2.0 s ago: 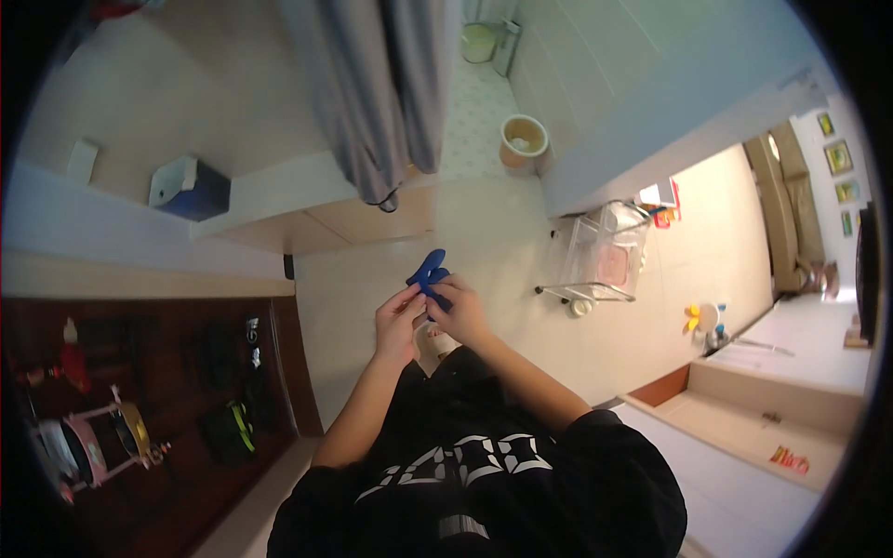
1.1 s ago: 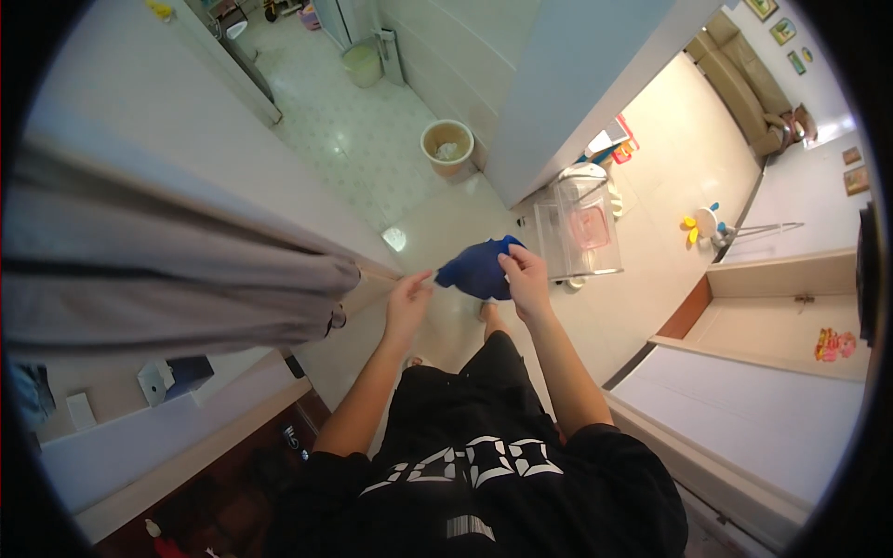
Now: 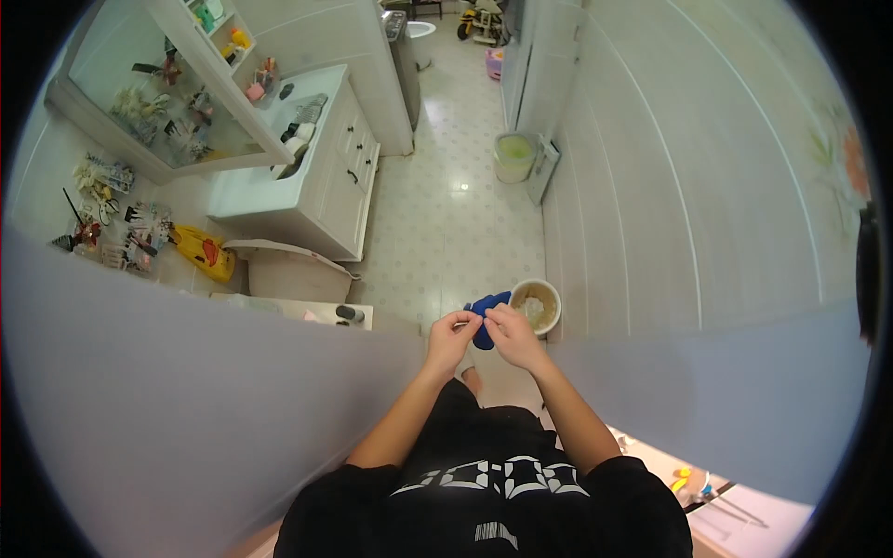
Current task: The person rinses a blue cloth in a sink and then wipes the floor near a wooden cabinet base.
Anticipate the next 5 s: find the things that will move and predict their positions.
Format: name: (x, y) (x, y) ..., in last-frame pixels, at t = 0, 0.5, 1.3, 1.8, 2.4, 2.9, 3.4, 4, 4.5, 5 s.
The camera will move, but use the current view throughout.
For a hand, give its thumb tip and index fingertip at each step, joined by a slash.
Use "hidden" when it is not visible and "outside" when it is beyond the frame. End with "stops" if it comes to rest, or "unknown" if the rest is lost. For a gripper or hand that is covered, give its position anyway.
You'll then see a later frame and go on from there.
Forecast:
blue cloth: (486, 312) (442, 228) (420, 104) (341, 94) (292, 142) (298, 155) (284, 198) (289, 148) (285, 144) (282, 140)
black and white sneaker (left of pair): hidden (287, 159) (287, 159) (287, 159) (281, 158) (280, 168) (258, 216) stops
black and white sneaker (right of pair): hidden (299, 141) (299, 141) (299, 141) (296, 141) (290, 150) (253, 197) stops
left hand: (478, 319)/(479, 318) (388, 251)/(401, 242) (373, 138)/(367, 136) (325, 99)/(328, 102) (299, 138)/(277, 143) (301, 149)/(291, 157) (286, 195)/(274, 201) (275, 154)/(281, 158) (276, 150)/(274, 155) (279, 141)/(270, 151)
right hand: (487, 322)/(487, 322) (490, 197)/(483, 200) (473, 84)/(462, 77) (353, 86)/(350, 86) (312, 126)/(297, 126) (310, 135)/(298, 137) (278, 178)/(270, 185) (254, 124)/(245, 124) (245, 128)/(240, 130) (243, 128)/(237, 132)

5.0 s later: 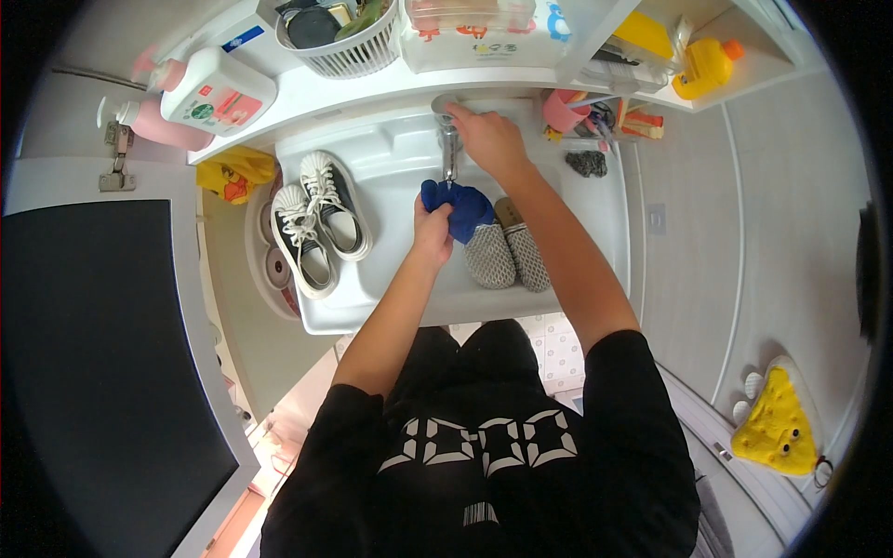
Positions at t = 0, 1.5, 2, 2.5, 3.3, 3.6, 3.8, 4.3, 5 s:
blue cloth: (459, 208) (458, 200) (466, 200) (454, 218) stops
left hand: (453, 207)/(437, 186) (460, 195)/(445, 186) (476, 206)/(454, 185) (423, 197)/(448, 195) (453, 217)/(451, 217) (447, 221)/(449, 222) (429, 213)/(439, 217) (400, 201)/(394, 201) (424, 214)/(425, 228)
right hand: (456, 125)/(450, 106) (475, 197)/(461, 204) (480, 198)/(457, 196) (482, 206)/(477, 203) (460, 215)/(460, 218) (477, 206)/(473, 209) (492, 198)/(484, 204) (503, 193)/(513, 182) (483, 207)/(492, 209)

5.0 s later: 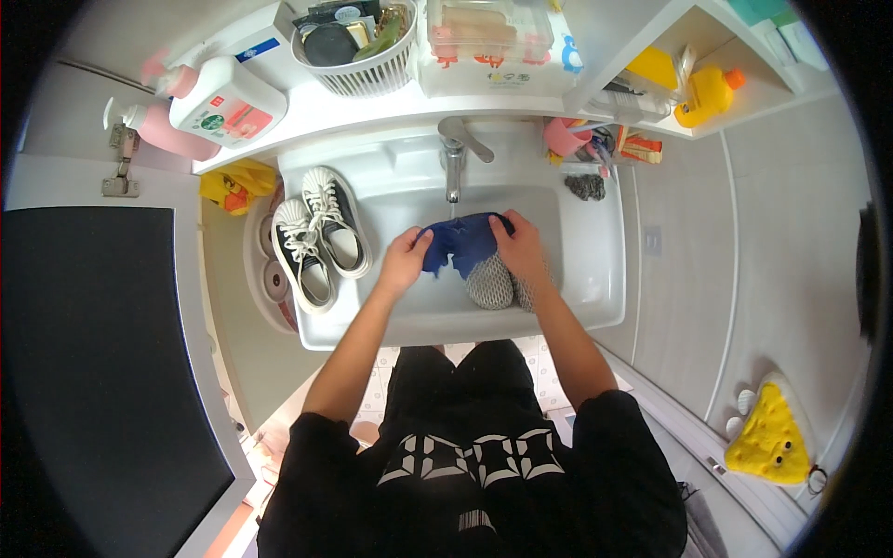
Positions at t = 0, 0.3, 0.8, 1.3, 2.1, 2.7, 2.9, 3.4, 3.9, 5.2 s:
blue cloth: (462, 241) (457, 232) (465, 232) (462, 225) (470, 231) (446, 241) (453, 246) (504, 257) (504, 261) (484, 266)
left hand: (430, 234)/(431, 247) (444, 225)/(448, 226) (458, 220)/(461, 211) (448, 217)/(464, 229) (452, 218)/(460, 232) (443, 224)/(444, 221) (454, 238)/(443, 225) (501, 244)/(505, 249) (499, 244)/(498, 253) (475, 239)/(473, 249)
right hand: (488, 229)/(497, 232) (450, 262)/(448, 249) (482, 212)/(465, 216) (476, 213)/(465, 227) (486, 219)/(472, 226) (500, 185)/(503, 154) (497, 199)/(500, 166) (514, 248)/(509, 244) (518, 244)/(510, 256) (504, 227)/(493, 244)

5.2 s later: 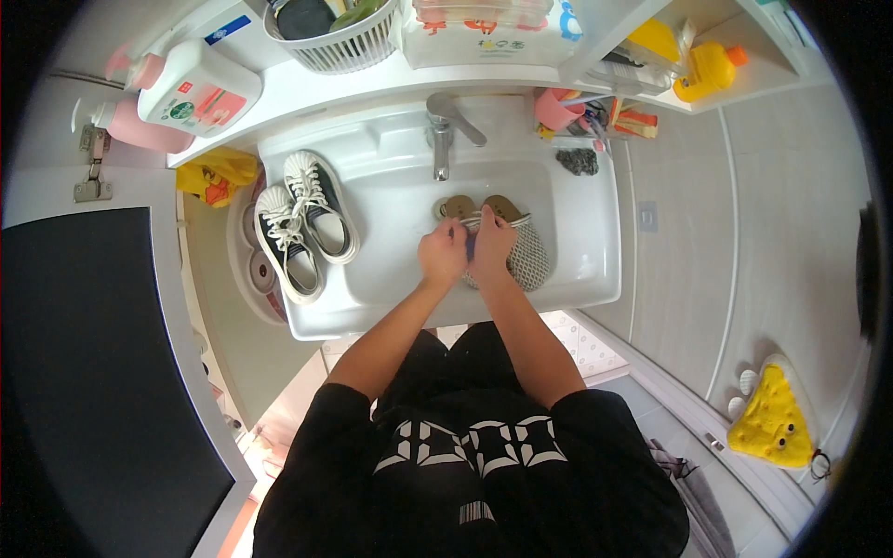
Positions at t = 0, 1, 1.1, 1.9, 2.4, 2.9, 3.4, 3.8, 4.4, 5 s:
blue cloth: (469, 246) (447, 252) (447, 251) (430, 250) (404, 270) (413, 261) (376, 304) (345, 402) (345, 501) (285, 490)
left hand: (458, 218)/(457, 228) (434, 225)/(452, 246) (434, 226)/(450, 247) (412, 231)/(425, 237) (387, 242)/(402, 259) (387, 244)/(404, 251) (377, 312)/(366, 303) (325, 427)/(329, 426) (342, 523)/(337, 517) (289, 497)/(287, 499)
right hand: (488, 204)/(477, 222) (444, 227)/(452, 231) (445, 226)/(452, 231) (427, 230)/(434, 225) (396, 238)/(409, 244) (407, 245)/(413, 237) (373, 296)/(368, 279) (342, 377)/(333, 379) (334, 489)/(331, 484) (263, 483)/(262, 482)

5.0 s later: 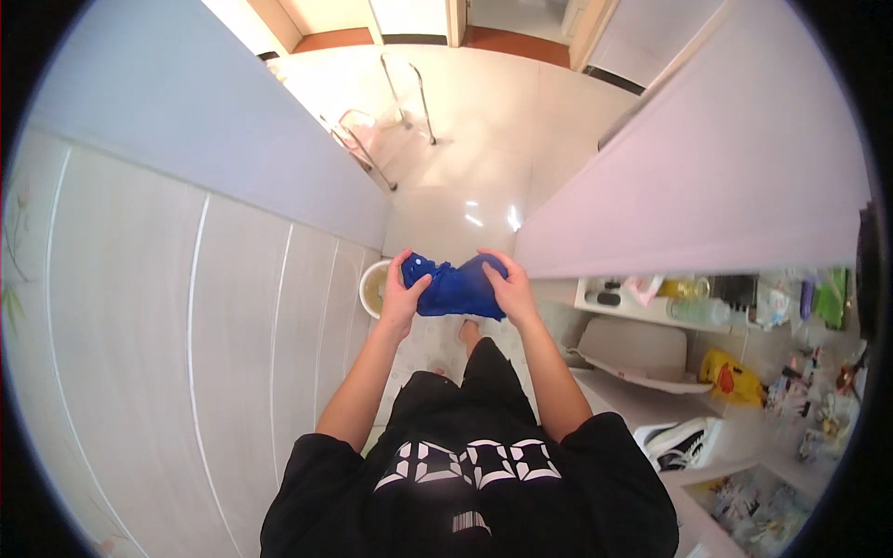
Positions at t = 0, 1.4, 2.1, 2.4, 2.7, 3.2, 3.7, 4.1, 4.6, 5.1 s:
blue cloth: (455, 289) (461, 89) (567, 46) (604, 42) (608, 31) (622, 36) (639, 37) (652, 35) (654, 40) (631, 35)
left hand: (430, 278)/(411, 252) (440, 75)/(440, 75) (535, 37)/(530, 42) (591, 30)/(595, 43) (610, 24)/(614, 35) (621, 17)/(625, 26) (624, 15)/(633, 18) (635, 14)/(642, 18) (642, 13)/(642, 23) (623, 19)/(622, 22)
right hand: (485, 265)/(479, 253) (498, 78)/(499, 83) (583, 45)/(573, 48) (592, 36)/(596, 32) (618, 52)/(624, 50) (634, 51)/(626, 51) (659, 62)/(658, 65) (672, 61)/(672, 64) (684, 71)/(671, 62) (656, 62)/(657, 63)

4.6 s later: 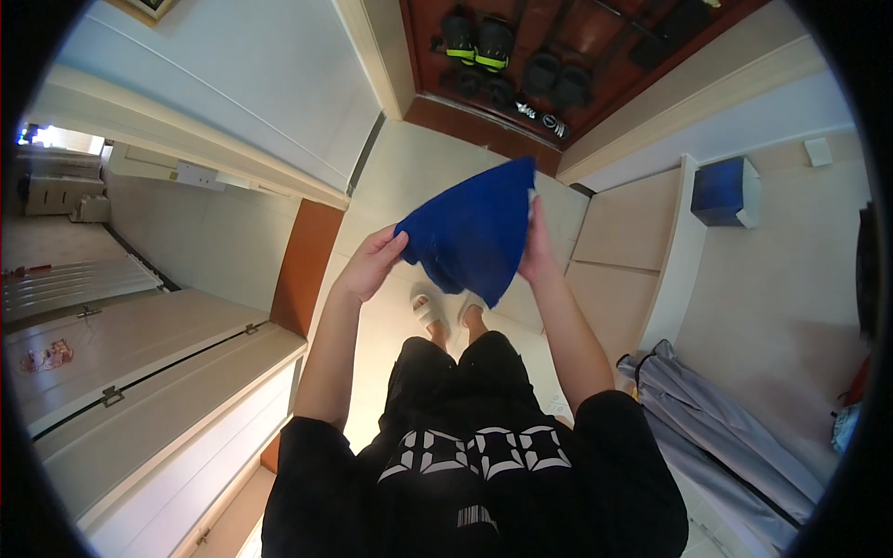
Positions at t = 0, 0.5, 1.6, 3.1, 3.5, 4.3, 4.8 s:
blue cloth: (472, 233) (431, 247) (435, 226) (441, 262) (448, 254) (488, 238) (503, 229)
left hand: (410, 234)/(424, 233) (389, 243)/(385, 236) (352, 227)/(351, 208) (397, 253)/(386, 214) (404, 290)/(411, 259) (463, 234)/(471, 248) (490, 228)/(495, 229)
right hand: (538, 200)/(501, 199) (501, 235)/(493, 220) (520, 216)/(521, 199) (496, 250)/(493, 222) (491, 273)/(486, 246) (522, 225)/(523, 228) (505, 262)/(502, 245)

